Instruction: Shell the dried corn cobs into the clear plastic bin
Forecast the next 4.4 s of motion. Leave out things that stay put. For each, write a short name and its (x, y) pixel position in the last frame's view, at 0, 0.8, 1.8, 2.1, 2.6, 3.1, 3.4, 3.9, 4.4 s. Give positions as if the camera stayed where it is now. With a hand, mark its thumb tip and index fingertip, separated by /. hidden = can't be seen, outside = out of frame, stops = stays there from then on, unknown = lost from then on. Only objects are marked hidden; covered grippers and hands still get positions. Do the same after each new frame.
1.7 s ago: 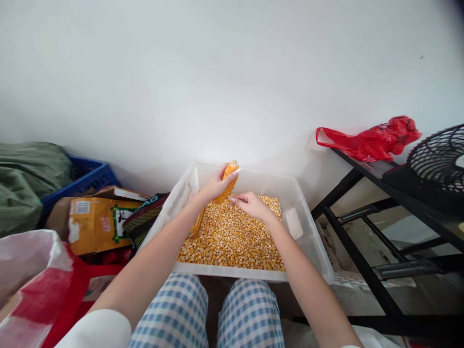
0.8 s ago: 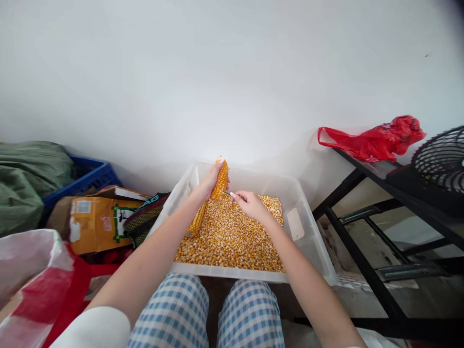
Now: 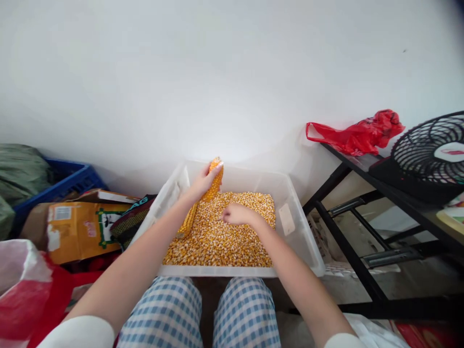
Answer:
dried yellow corn cob: (213, 181) (209, 175) (222, 190) (222, 191) (213, 178) (221, 190) (226, 194) (214, 180) (214, 180)
small green-handled metal tool: (226, 199) (224, 193) (227, 202) (229, 201) (225, 195) (228, 202) (228, 197) (227, 188) (227, 190)
left hand: (223, 166)/(224, 170) (207, 157)/(216, 165) (235, 186)/(236, 183) (236, 186)/(235, 186) (211, 159)/(224, 164) (233, 178)/(234, 185) (242, 191)/(240, 191) (213, 159)/(222, 167) (213, 159)/(222, 166)
right hand: (224, 221)/(227, 225) (225, 194)/(222, 200) (225, 205)/(225, 212) (225, 206)/(225, 212) (227, 196)/(222, 204) (226, 205)/(226, 212) (220, 224)/(219, 230) (230, 188)/(227, 196) (227, 192)/(224, 198)

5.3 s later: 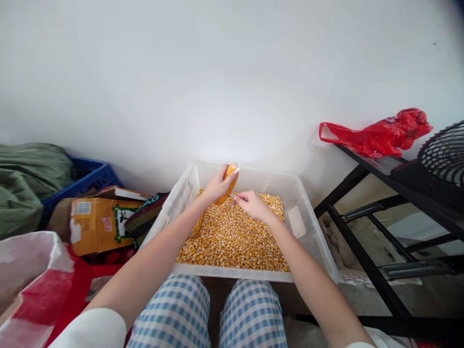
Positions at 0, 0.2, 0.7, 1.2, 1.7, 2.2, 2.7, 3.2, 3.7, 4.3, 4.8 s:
dried yellow corn cob: (228, 185) (234, 189) (221, 181) (225, 182) (225, 183) (232, 189) (234, 195) (231, 187) (225, 184) (227, 184) (235, 189)
left hand: (237, 173)/(233, 176) (247, 187)/(244, 184) (223, 160)/(228, 167) (226, 162)/(231, 169) (231, 168)/(232, 173) (244, 189)/(241, 186) (247, 198)/(245, 188) (244, 186)/(241, 181) (227, 166)/(230, 171) (234, 172)/(232, 175) (247, 188)/(243, 184)
right hand: (235, 198)/(234, 207) (233, 208)/(232, 214) (238, 191)/(235, 199) (238, 191)/(234, 198) (237, 193)/(233, 201) (236, 201)/(236, 209) (241, 206)/(238, 212) (230, 219)/(231, 224) (238, 192)/(237, 200) (236, 195)/(235, 203) (236, 204)/(236, 212)

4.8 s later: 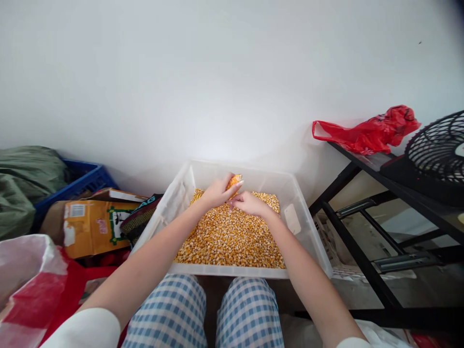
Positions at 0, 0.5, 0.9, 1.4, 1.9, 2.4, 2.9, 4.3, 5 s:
dried yellow corn cob: (229, 189) (221, 184) (220, 183) (221, 186) (222, 190) (225, 191) (219, 183) (220, 186) (219, 189)
left hand: (240, 187)/(237, 184) (223, 167)/(227, 173) (221, 165)/(225, 171) (223, 167)/(228, 174) (233, 176)/(234, 182) (240, 184)/(236, 186) (221, 165)/(229, 172) (222, 167)/(230, 174) (233, 183)/(231, 184)
right hand: (230, 203)/(231, 211) (231, 196)/(231, 204) (235, 190)/(233, 198) (234, 192)/(233, 200) (233, 196)/(234, 206) (229, 215)/(229, 221) (234, 188)/(232, 196) (237, 188)/(233, 196) (233, 195)/(231, 203)

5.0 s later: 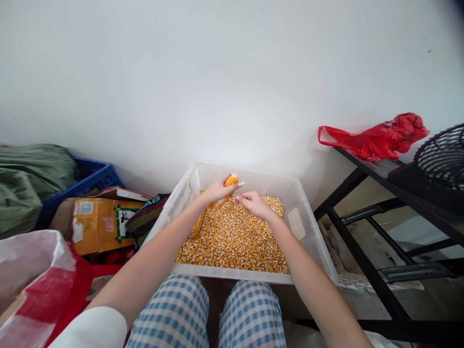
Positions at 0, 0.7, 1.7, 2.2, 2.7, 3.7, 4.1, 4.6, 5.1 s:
left hand: (239, 185)/(236, 186) (231, 170)/(233, 181) (238, 182)/(234, 185) (239, 185)/(235, 188) (241, 187)/(237, 189) (233, 172)/(235, 184) (235, 174)/(237, 185) (232, 170)/(234, 183) (234, 173)/(235, 181)

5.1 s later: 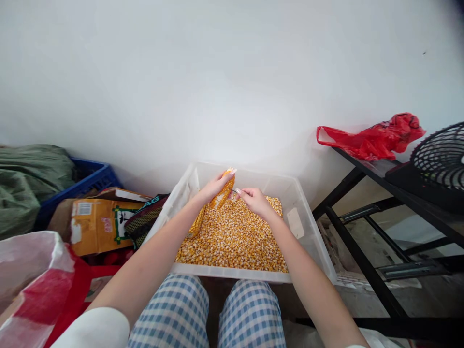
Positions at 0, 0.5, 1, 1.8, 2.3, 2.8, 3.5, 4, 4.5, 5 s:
small green-handled metal tool: (239, 191) (238, 198) (237, 204) (240, 189) (238, 193) (239, 191) (240, 190) (240, 194) stops
left hand: (233, 173)/(235, 181) (242, 192)/(238, 193) (240, 183)/(238, 186) (229, 169)/(236, 176) (235, 176)/(234, 182) (242, 191)/(239, 193) (233, 172)/(234, 183) (236, 178)/(237, 186) (240, 193)/(237, 196) (239, 186)/(235, 194)
right hand: (239, 191)/(236, 199) (240, 199)/(239, 207) (234, 209)/(235, 215) (240, 188)/(238, 197) (239, 194)/(238, 202) (235, 202)/(236, 210) (241, 190)/(239, 198) (240, 193)/(239, 202) (239, 200)/(240, 208) (242, 197)/(241, 206)

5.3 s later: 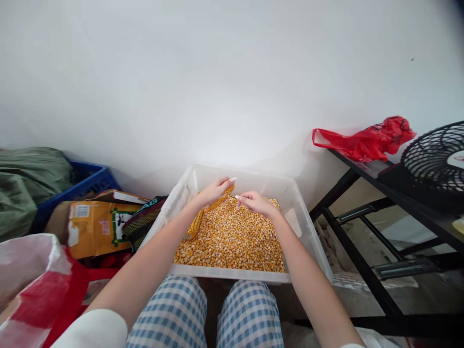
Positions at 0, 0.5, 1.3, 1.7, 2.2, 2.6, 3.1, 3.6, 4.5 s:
small green-handled metal tool: (239, 197) (239, 194) (239, 191) (238, 194) (239, 199) (236, 208) (241, 189) (239, 194) (238, 208)
left hand: (234, 181)/(231, 189) (233, 180)/(231, 189) (232, 178)/(232, 189) (234, 182)/(232, 190) (236, 188)/(234, 198) (240, 196)/(237, 203) (230, 175)/(232, 193) (235, 182)/(234, 194) (237, 190)/(236, 197)
right hand: (238, 198)/(238, 207) (239, 193)/(238, 203) (239, 192)/(237, 200) (238, 196)/(238, 204) (240, 199)/(239, 208) (236, 212)/(237, 219) (243, 189)/(239, 198) (240, 194)/(238, 203) (236, 210)/(238, 219)

